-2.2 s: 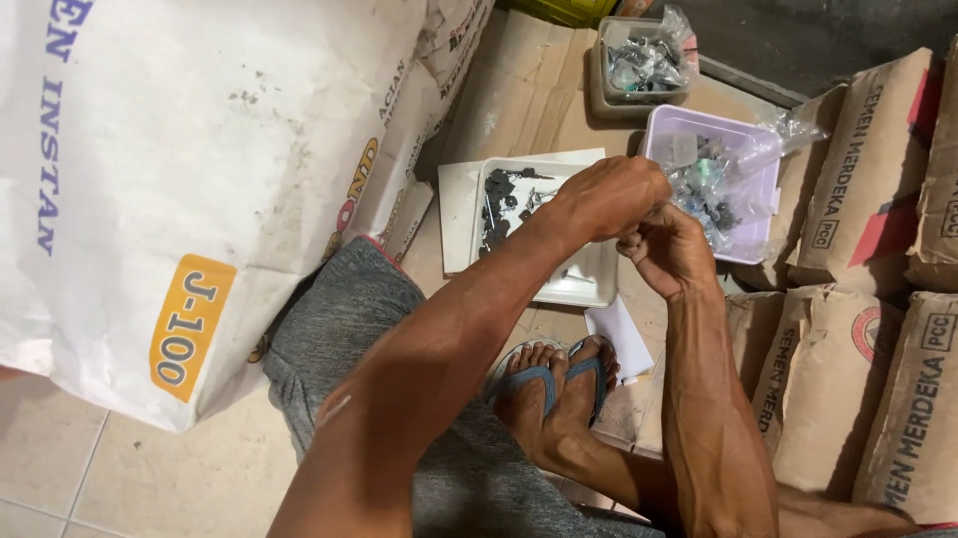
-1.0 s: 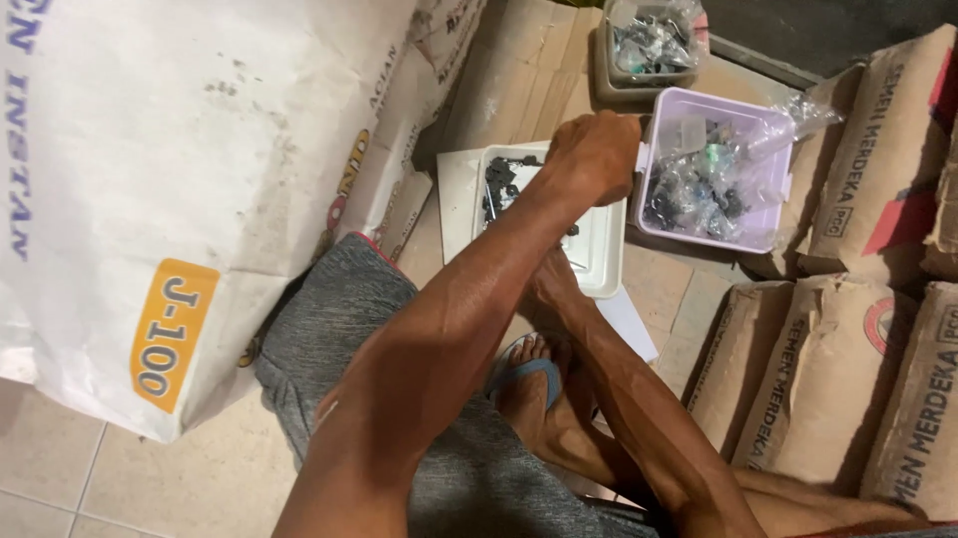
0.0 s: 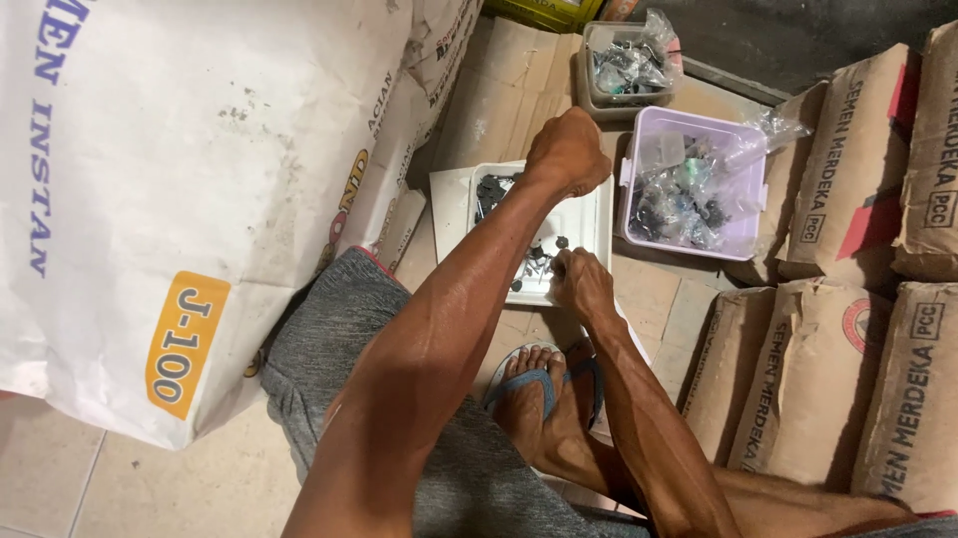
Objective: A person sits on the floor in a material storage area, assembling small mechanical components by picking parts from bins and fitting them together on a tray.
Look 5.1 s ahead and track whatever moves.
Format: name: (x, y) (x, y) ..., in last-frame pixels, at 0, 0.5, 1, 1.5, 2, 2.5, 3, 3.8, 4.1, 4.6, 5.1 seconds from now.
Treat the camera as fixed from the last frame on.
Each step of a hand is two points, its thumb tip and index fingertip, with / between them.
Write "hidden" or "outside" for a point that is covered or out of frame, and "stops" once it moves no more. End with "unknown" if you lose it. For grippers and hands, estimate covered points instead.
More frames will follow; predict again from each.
left hand: (589, 159)/(589, 168) (592, 168)/(592, 181) (608, 178)/(602, 189) (604, 175)/(600, 184) (607, 178)/(604, 183) (623, 156)/(618, 152) (652, 146)/(652, 159) (654, 209)/(660, 186) (570, 179)/(568, 168) (552, 211)/(551, 206) (553, 193)/(563, 198)
right hand: (562, 279)/(555, 271) (643, 179)/(685, 155) (643, 181)/(666, 176) (638, 187)/(654, 183) (611, 191)/(619, 182) (563, 253)/(565, 252) (526, 258)/(543, 266) (530, 241)/(535, 244) (542, 239)/(546, 238) (568, 217)/(572, 210) (556, 234)/(551, 241)

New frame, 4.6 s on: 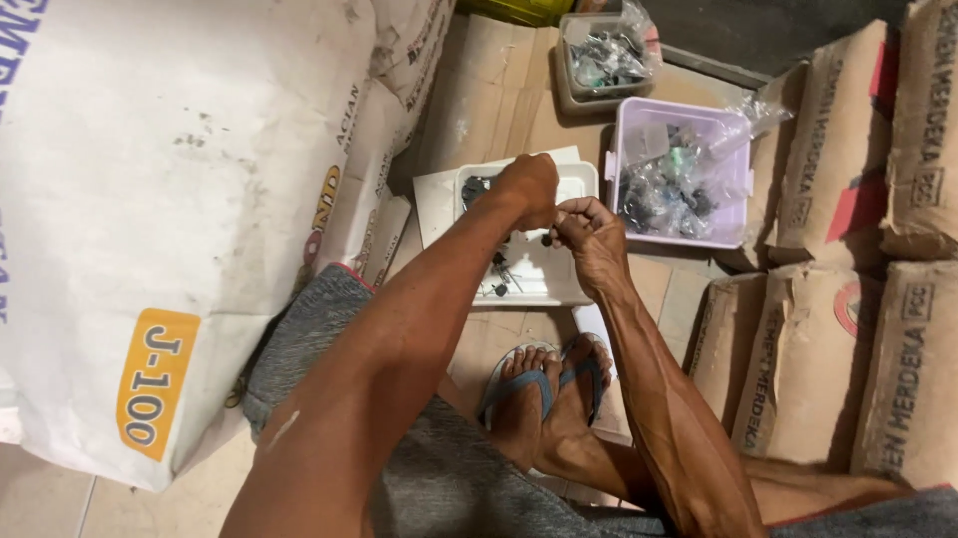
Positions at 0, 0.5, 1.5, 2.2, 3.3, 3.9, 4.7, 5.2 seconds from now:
left hand: (539, 213)/(539, 207) (539, 194)/(550, 198) (541, 201)/(545, 211) (552, 211)/(547, 206) (549, 187)/(560, 194) (549, 195)/(555, 200) (548, 204)/(555, 205) (553, 216)/(552, 218)
right hand: (556, 218)/(559, 210) (545, 235)/(540, 241) (576, 207)/(589, 187) (554, 216)/(558, 206) (570, 261)/(567, 243) (557, 250)/(558, 246) (562, 256)/(565, 254) (580, 229)/(574, 225)

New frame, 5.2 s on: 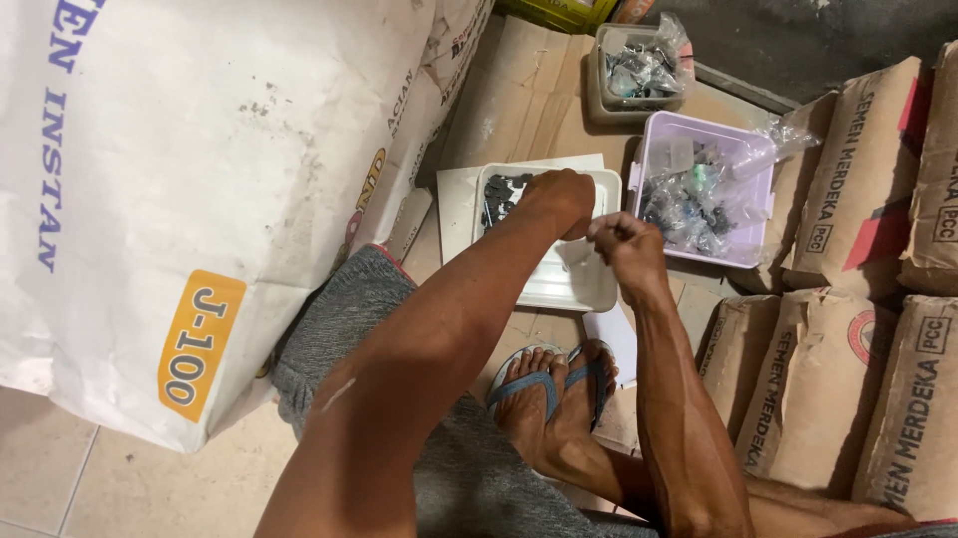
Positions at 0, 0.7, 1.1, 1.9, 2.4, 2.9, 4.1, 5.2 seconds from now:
left hand: (570, 221)/(568, 223) (591, 195)/(599, 195) (598, 204)/(603, 201) (590, 174)/(598, 175) (599, 155)/(608, 158) (594, 171)/(597, 171) (581, 184)/(586, 198) (573, 181)/(573, 177)
right hand: (596, 235)/(590, 231) (622, 192)/(655, 176) (618, 192)/(644, 170) (555, 262)/(560, 250) (504, 473)/(499, 456) (609, 194)/(602, 201) (622, 196)/(636, 187) (563, 227)/(566, 223)

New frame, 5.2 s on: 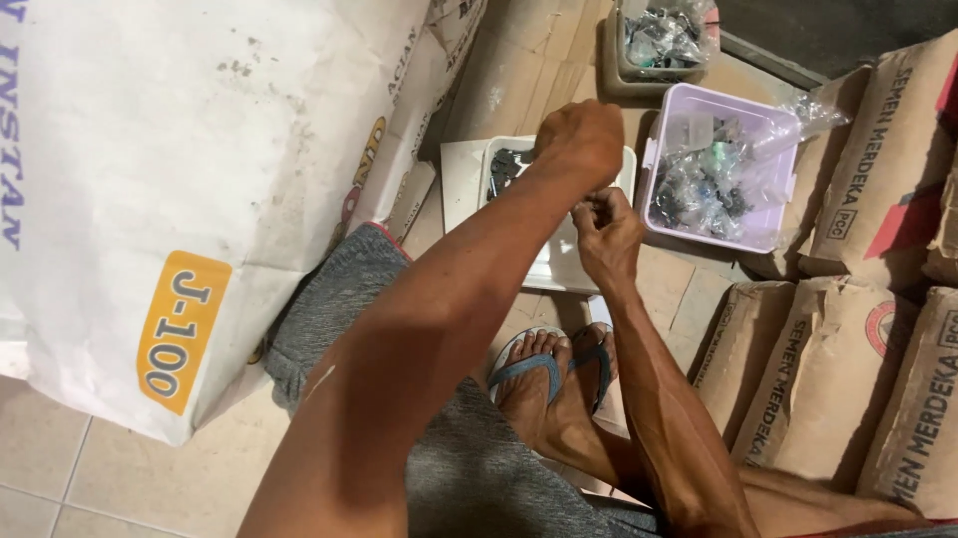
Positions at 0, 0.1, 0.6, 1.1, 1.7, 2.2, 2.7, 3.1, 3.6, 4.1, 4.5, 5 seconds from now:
metal nail: hidden hidden hidden hidden hidden hidden (568, 227) (628, 202) (618, 193) hidden hidden hidden
left hand: (591, 157)/(591, 153) (594, 166)/(599, 155) (585, 183)/(585, 180) (563, 192)/(565, 189) (570, 188)/(578, 186) (581, 180)/(591, 181) (573, 175)/(581, 179) (604, 203)/(603, 199) (602, 178)/(602, 182) (575, 153)/(578, 165) (572, 148)/(577, 160) (590, 110)/(592, 115)
right hand: (579, 206)/(582, 202) (564, 214)/(582, 196) (535, 252)/(544, 252) (545, 247)/(550, 239) (536, 249)/(540, 247) (523, 233)/(525, 236) (569, 239)/(568, 238) (623, 205)/(629, 200) (627, 193)/(644, 177) (554, 254)/(552, 241) (558, 238)/(555, 237) (591, 153)/(586, 151)

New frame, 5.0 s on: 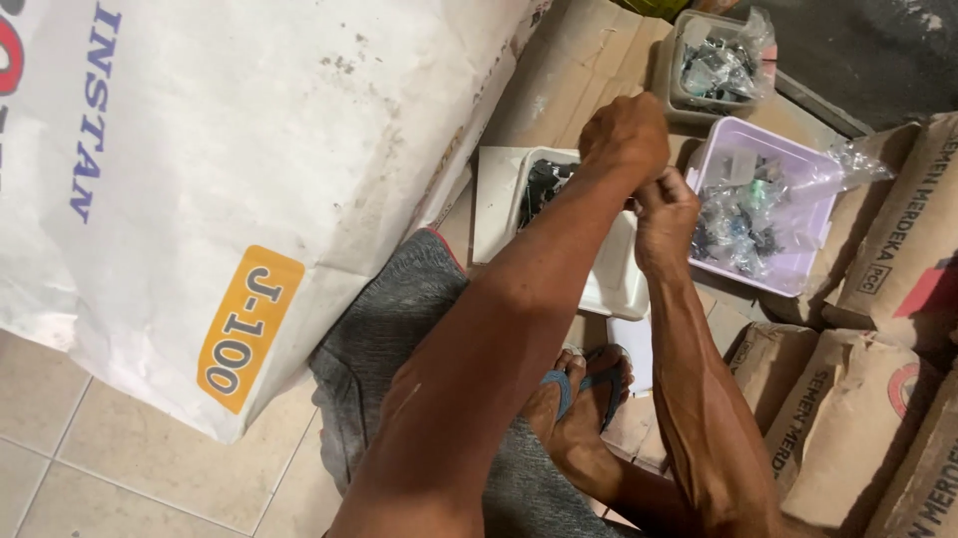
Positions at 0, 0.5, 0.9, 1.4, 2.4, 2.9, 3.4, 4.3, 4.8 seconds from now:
left hand: (646, 136)/(645, 140) (677, 141)/(683, 134) (679, 161)/(687, 172) (676, 180)/(694, 171) (699, 174)/(701, 181) (702, 192)/(699, 171) (700, 171)/(703, 151) (686, 175)/(701, 160) (692, 173)/(703, 163)
right hand: (637, 179)/(633, 176) (607, 194)/(616, 191) (696, 233)/(673, 232) (694, 234)/(677, 245) (651, 227)/(667, 225) (601, 219)/(602, 213) (606, 235)/(610, 230) (648, 254)/(651, 251) (563, 237)/(574, 247)

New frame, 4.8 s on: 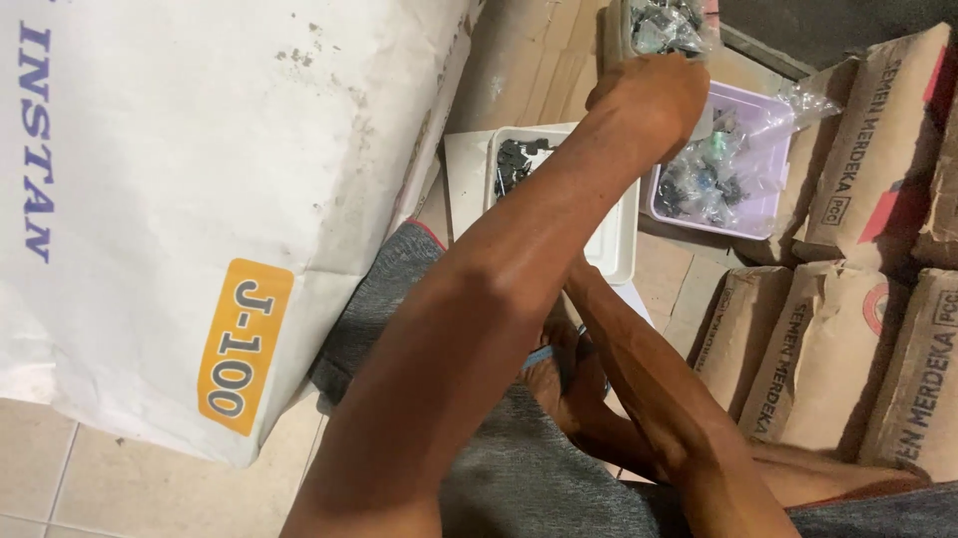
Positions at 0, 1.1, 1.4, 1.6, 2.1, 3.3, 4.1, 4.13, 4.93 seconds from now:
metal nail: hidden (647, 194) (667, 184) (660, 178) (658, 182) hidden hidden hidden hidden
left hand: (646, 127)/(655, 116) (634, 166)/(627, 170) (638, 182)/(642, 187) (626, 171)/(625, 179) (628, 174)/(626, 183) (633, 170)/(634, 176) (589, 128)/(597, 114) stops
right hand: (529, 210)/(541, 219) (640, 204)/(648, 202) (647, 196)/(649, 191) (651, 190)/(690, 164) (678, 177)/(704, 162) (641, 183)/(651, 170) (539, 226)/(544, 210) (536, 221)/(546, 206) (532, 248)/(542, 248)

